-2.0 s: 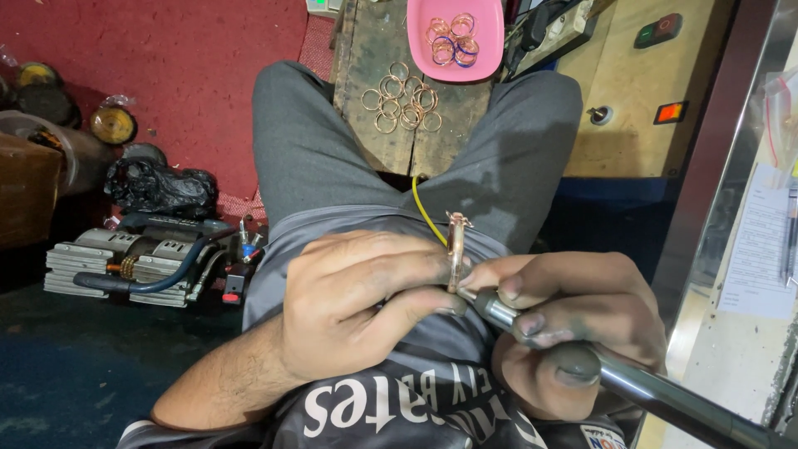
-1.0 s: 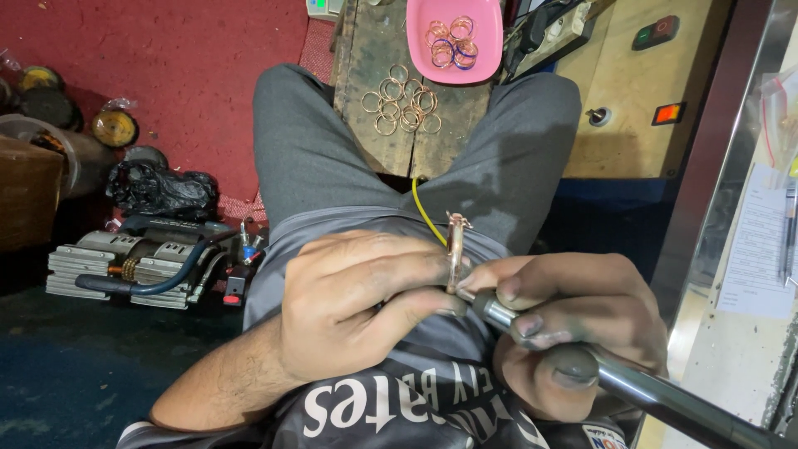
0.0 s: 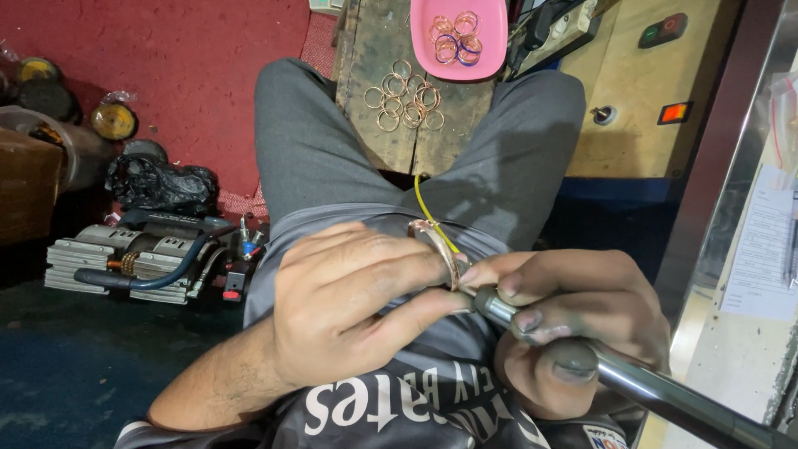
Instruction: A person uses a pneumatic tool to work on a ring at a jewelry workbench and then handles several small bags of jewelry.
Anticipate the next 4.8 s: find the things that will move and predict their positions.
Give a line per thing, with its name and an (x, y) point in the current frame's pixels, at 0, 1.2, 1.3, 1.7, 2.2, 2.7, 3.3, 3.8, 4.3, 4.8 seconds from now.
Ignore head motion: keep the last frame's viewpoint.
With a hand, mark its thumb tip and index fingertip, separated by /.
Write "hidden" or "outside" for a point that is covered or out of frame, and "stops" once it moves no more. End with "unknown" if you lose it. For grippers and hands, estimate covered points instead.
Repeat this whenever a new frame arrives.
rose gold ring with prong setting: (436, 253) (423, 247) (423, 247) (423, 249) (424, 247) (430, 249) (435, 250) (439, 252) (444, 253) (453, 256)
metal pneumatic handpiece with yellow hose: (617, 370) (603, 355) (603, 356) (602, 357) (605, 359) (611, 358) (615, 357) (618, 364) (624, 367) (625, 370)
left hand: (467, 301)/(450, 271) (463, 285)/(445, 257) (463, 285)/(445, 257) (463, 284)/(445, 259) (464, 290)/(445, 260) (467, 296)/(445, 267) (469, 300)/(447, 268) (467, 304)/(450, 270) (469, 307)/(453, 271) (466, 311)/(454, 275)
right hand: (584, 355)/(534, 328) (542, 332)/(522, 306) (551, 340)/(528, 313) (540, 338)/(525, 306) (560, 343)/(525, 314) (573, 344)/(528, 308) (580, 345)/(533, 314) (589, 343)/(537, 325) (595, 345)/(538, 323) (600, 356)/(545, 332)

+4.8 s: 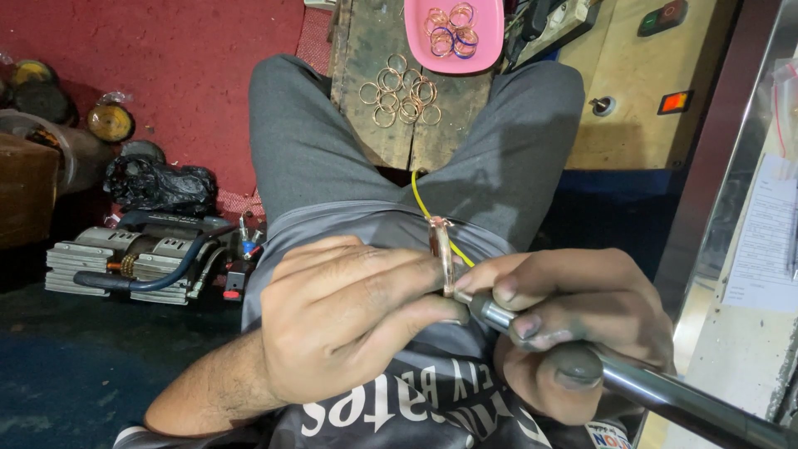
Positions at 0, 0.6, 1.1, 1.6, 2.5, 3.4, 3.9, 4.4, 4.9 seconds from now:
rose gold ring with prong setting: (443, 256) (450, 261) (413, 280) (403, 283) (403, 284) (402, 283) stops
metal pneumatic handpiece with yellow hose: (617, 372) (617, 378) (620, 379) (605, 385) (592, 399) (588, 401) (590, 393) stops
left hand: (457, 311)/(445, 275) (456, 318)/(444, 282) (464, 322)/(433, 299) (462, 314)/(429, 302) (457, 307)/(428, 300) (454, 308)/(427, 298) (456, 303)/(429, 294) (455, 305)/(423, 294) (457, 300)/(422, 283)
right hand: (590, 358)/(538, 332) (555, 367)/(536, 337) (571, 337)/(601, 342) (511, 354)/(557, 354) (476, 370)/(527, 372) (477, 365)/(514, 362) (496, 376)/(521, 354) (507, 375)/(522, 355) (511, 376)/(519, 350)

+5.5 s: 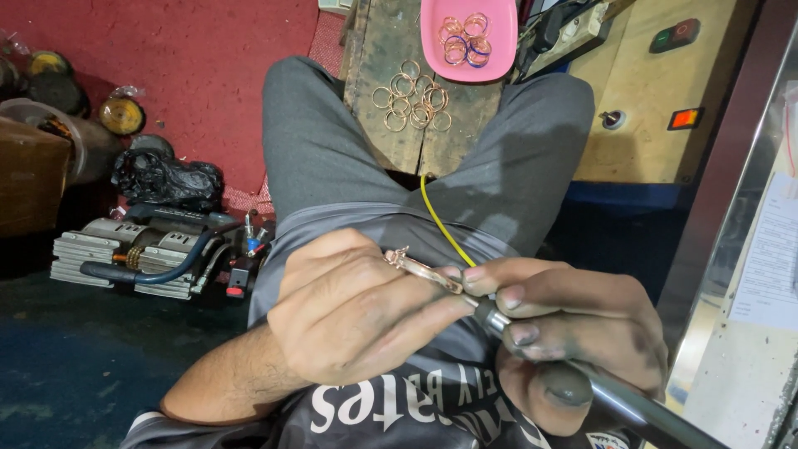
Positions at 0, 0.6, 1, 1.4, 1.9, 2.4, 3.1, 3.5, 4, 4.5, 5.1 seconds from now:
rose gold ring with prong setting: (424, 272) (425, 270) (427, 269) (431, 266) (435, 263) (439, 260) (441, 258) (437, 260) (431, 258) (432, 255) (441, 251)
metal pneumatic handpiece with yellow hose: (603, 387) (603, 388) (603, 389) (608, 389) (608, 389) (606, 387) (608, 390) (609, 385) (609, 378) (607, 377) (616, 373)
left hand: (476, 296)/(445, 281) (478, 292)/(446, 279) (474, 292)/(448, 280) (478, 300)/(449, 278) (477, 301)/(449, 280) (472, 301)/(450, 277) (475, 298)/(451, 277) (473, 298)/(448, 276) (474, 291)/(447, 277) (470, 291)/(452, 273) (473, 295)/(457, 270)
right hand: (536, 381)/(534, 350) (511, 369)/(532, 344) (509, 367)/(527, 348) (527, 370)/(541, 349) (564, 385)/(541, 349) (559, 381)/(539, 343) (532, 375)/(537, 344) (568, 382)/(545, 347) (555, 366)/(530, 331) (567, 364)/(530, 326) (573, 345)/(535, 318)

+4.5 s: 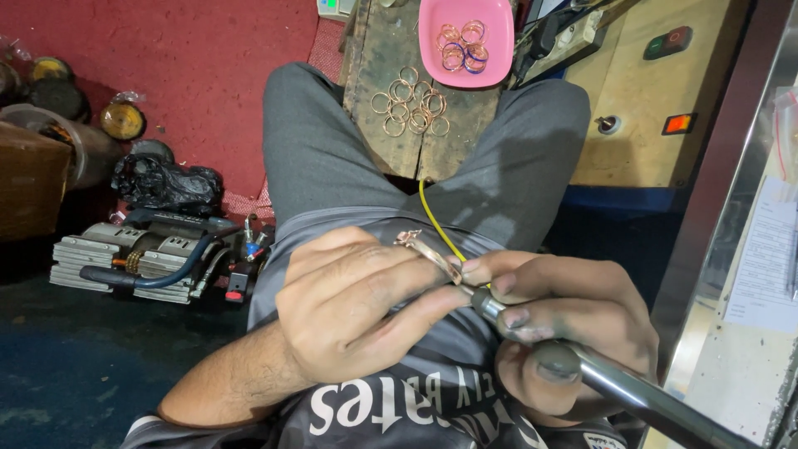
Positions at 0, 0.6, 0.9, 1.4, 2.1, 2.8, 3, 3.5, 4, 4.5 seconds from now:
rose gold ring with prong setting: (430, 256) (439, 252) (453, 247) (445, 236) (451, 245) (455, 249) stops
metal pneumatic handpiece with yellow hose: (601, 373) (610, 370) (685, 389) (658, 395) (654, 403) (659, 405) (663, 409) (661, 410) (648, 393) (638, 392)
left hand: (468, 291)/(449, 274) (470, 294)/(455, 270) (473, 297)/(457, 273) (457, 277)/(447, 255) (463, 289)/(453, 257) (465, 295)/(453, 261) (466, 292)/(458, 266) (471, 308)/(461, 267) (468, 298)/(467, 273) (472, 302)/(461, 278)
right hand: (562, 360)/(527, 325) (568, 342)/(531, 317) (595, 353)/(582, 327) (598, 341)/(600, 295) (555, 350)/(526, 327) (557, 341)/(527, 323) (553, 340)/(534, 323) (574, 357)/(537, 324) (534, 327)/(527, 323) (537, 340)/(541, 329)

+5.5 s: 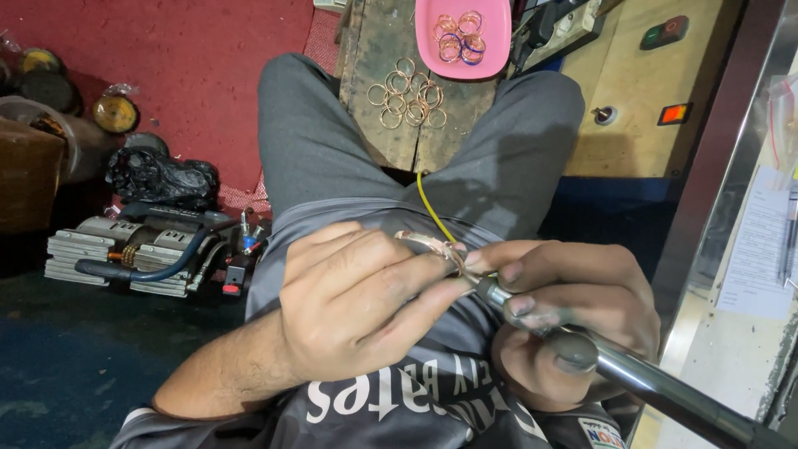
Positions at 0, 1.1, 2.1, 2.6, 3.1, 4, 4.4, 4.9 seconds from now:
rose gold ring with prong setting: (430, 248) (427, 245) (429, 243) (429, 241) (433, 238) (437, 237) (443, 236) (449, 236)
right hand: (573, 345)/(529, 309) (555, 320)/(519, 302) (526, 309)/(524, 301) (533, 310)/(526, 294) (544, 316)/(518, 298) (538, 315)/(521, 297) (519, 314)/(526, 300) (544, 311)/(528, 294)

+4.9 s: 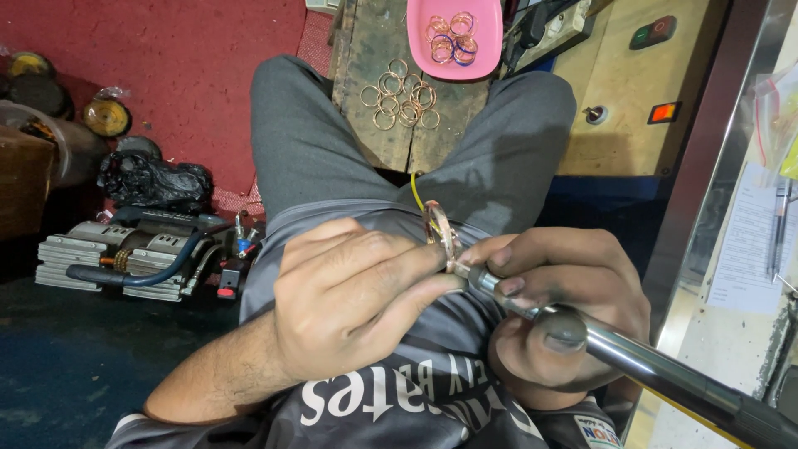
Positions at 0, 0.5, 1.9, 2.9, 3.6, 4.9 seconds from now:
rose gold ring with prong setting: (440, 234) (442, 235) (429, 238) (435, 238) (440, 240) (415, 245)
metal pneumatic handpiece with yellow hose: (617, 350) (618, 352) (615, 358) (616, 356) (616, 357) (599, 363)
left hand: (461, 279)/(445, 259) (464, 282)/(446, 259) (462, 278)/(443, 263) (462, 284)/(441, 264) (457, 287)/(441, 266) (452, 276)/(430, 268)
right hand: (534, 306)/(519, 291) (553, 312)/(516, 296) (533, 320)/(518, 303) (510, 322)/(514, 295) (527, 309)/(517, 302) (536, 325)/(498, 299)

